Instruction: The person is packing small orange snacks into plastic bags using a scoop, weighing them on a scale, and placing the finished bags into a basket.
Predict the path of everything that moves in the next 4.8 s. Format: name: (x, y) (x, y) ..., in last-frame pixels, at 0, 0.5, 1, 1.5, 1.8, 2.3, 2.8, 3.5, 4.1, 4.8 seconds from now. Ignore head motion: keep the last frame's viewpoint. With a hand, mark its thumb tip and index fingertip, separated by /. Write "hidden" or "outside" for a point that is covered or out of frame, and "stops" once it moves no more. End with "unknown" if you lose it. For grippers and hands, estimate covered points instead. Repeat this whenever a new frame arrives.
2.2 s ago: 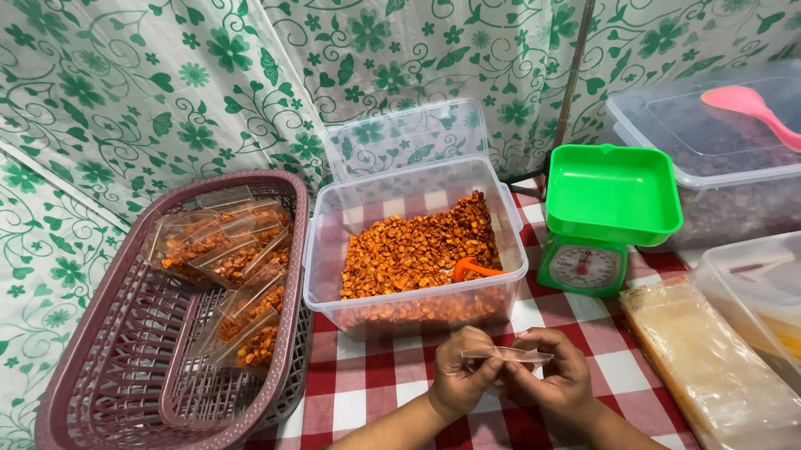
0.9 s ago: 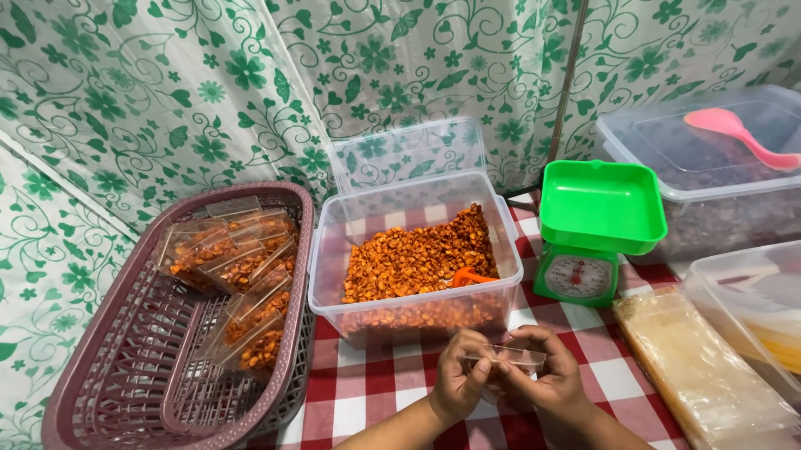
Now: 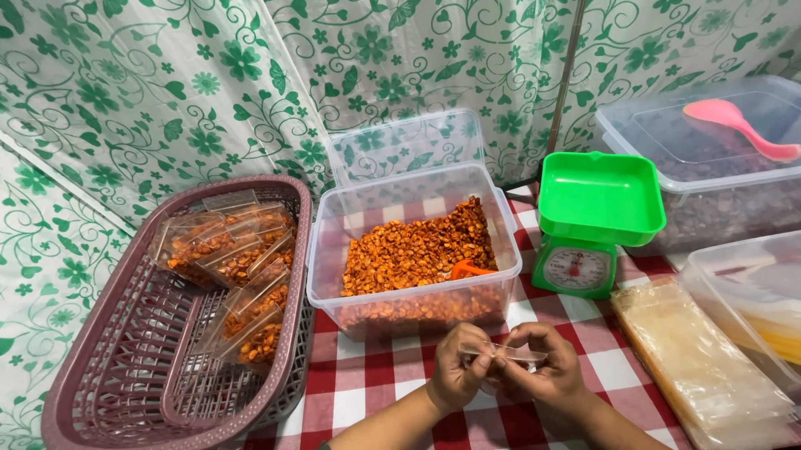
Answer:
clear plastic bag filled with orange snacks: (501, 369) (499, 355) (500, 353) (500, 354) (501, 354) (501, 353) (502, 353) (502, 352) (496, 347) (498, 348)
left hand: (487, 355)/(487, 355) (472, 333)/(470, 336) (468, 331)/(468, 332) (466, 332)/(469, 334) (468, 332)/(468, 335) (470, 330)/(467, 332) (471, 332)/(467, 335) (470, 330)/(467, 334) (459, 321)/(458, 326) (462, 323)/(460, 328)
right hand: (501, 361)/(512, 342) (515, 346)/(534, 312) (525, 343)/(538, 308) (526, 344)/(542, 315) (530, 342)/(541, 321) (531, 343)/(546, 324) (535, 344)/(544, 329) (534, 344)/(545, 330) (553, 335)/(559, 323) (551, 328)/(559, 317)

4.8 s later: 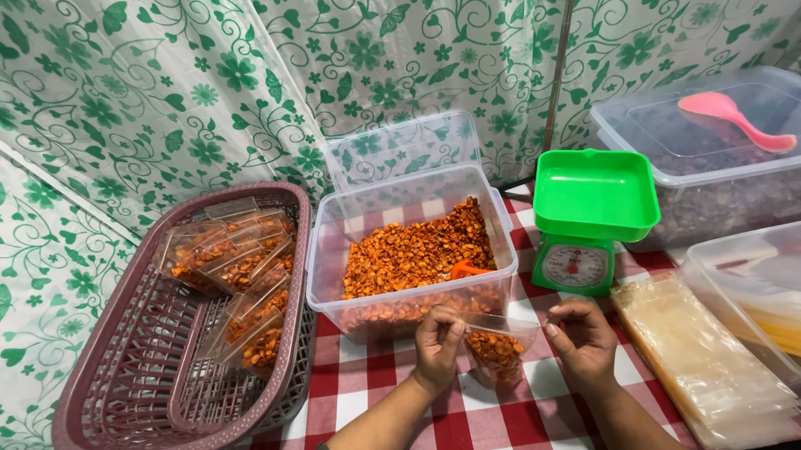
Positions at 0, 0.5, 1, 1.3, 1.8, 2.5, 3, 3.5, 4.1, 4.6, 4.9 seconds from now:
right hand: (549, 327)/(556, 315) (547, 326)/(552, 316) (545, 328)/(550, 318) (544, 328)/(548, 318) (546, 326)/(547, 319) (546, 326)/(547, 318) (546, 326)/(547, 319) (554, 326)/(546, 319) (542, 331)/(542, 322) (538, 335)/(538, 323) (532, 339)/(532, 324)

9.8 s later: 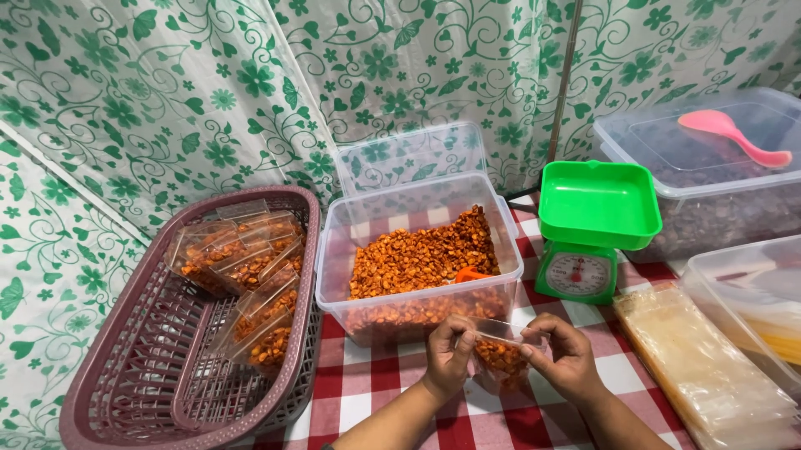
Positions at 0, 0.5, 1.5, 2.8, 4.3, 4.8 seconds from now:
clear plastic bag filled with orange snacks: (499, 354) (500, 353) (505, 358) (502, 374) (125, 346) (209, 300)
left hand: (470, 333)/(473, 339) (470, 333)/(473, 340) (477, 336)/(479, 340) (482, 372)/(477, 364) outside outside/(159, 448)
right hand: (523, 347)/(528, 339) (522, 347)/(526, 338) (536, 353)/(540, 351) (518, 366)/(516, 363) (129, 313)/(125, 309) (197, 277)/(195, 273)

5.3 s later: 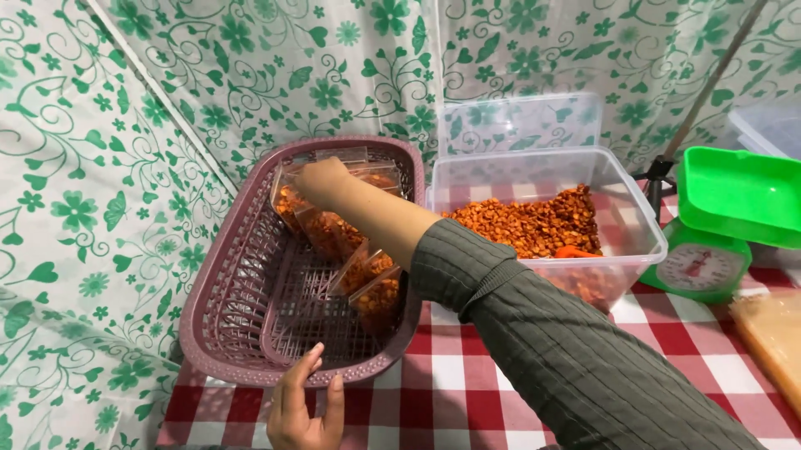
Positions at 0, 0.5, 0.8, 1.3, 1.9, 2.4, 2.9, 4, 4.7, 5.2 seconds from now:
clear plastic bag filled with orange snacks: (325, 228) (349, 209) stops
empty clear plastic bag: hidden hidden hidden outside outside outside (657, 278) (637, 185) (655, 243) (683, 243)
left hand: (335, 376)/(318, 352) (323, 362)/(313, 346) (397, 342)/(390, 336) (617, 330)/(651, 308) (650, 335)/(654, 315) (684, 349)/(670, 301) (736, 334)/(582, 205) (688, 277)/(688, 220) (709, 270)/(685, 212) (729, 305)/(700, 226)
right hand: (321, 194)/(302, 189) (445, 219)/(426, 212) (745, 339)/(704, 297) (783, 382)/(777, 341) outside/(768, 344) outside (691, 341)/(661, 307) (705, 237)/(720, 199) (689, 259)/(667, 239) (718, 272)/(669, 270)

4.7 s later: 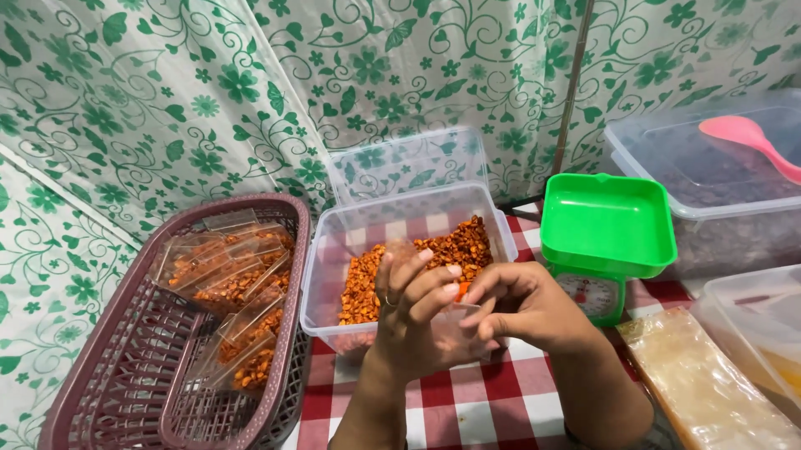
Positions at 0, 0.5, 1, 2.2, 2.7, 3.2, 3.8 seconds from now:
empty clear plastic bag: (444, 319) (466, 319) (463, 315) (431, 280) (415, 276) (429, 277) (446, 278)
left hand: (498, 343)/(452, 292) (511, 382)/(462, 308) (520, 400)/(468, 319) (475, 295)/(440, 279) (453, 279)/(434, 271) (458, 278)/(436, 256) (443, 282)/(416, 257)
right hand: (478, 333)/(469, 307) (492, 351)/(468, 342) (494, 368)/(472, 351) (477, 294)/(490, 293) (463, 292)/(457, 290) (452, 302)/(453, 264) (479, 310)/(482, 258)

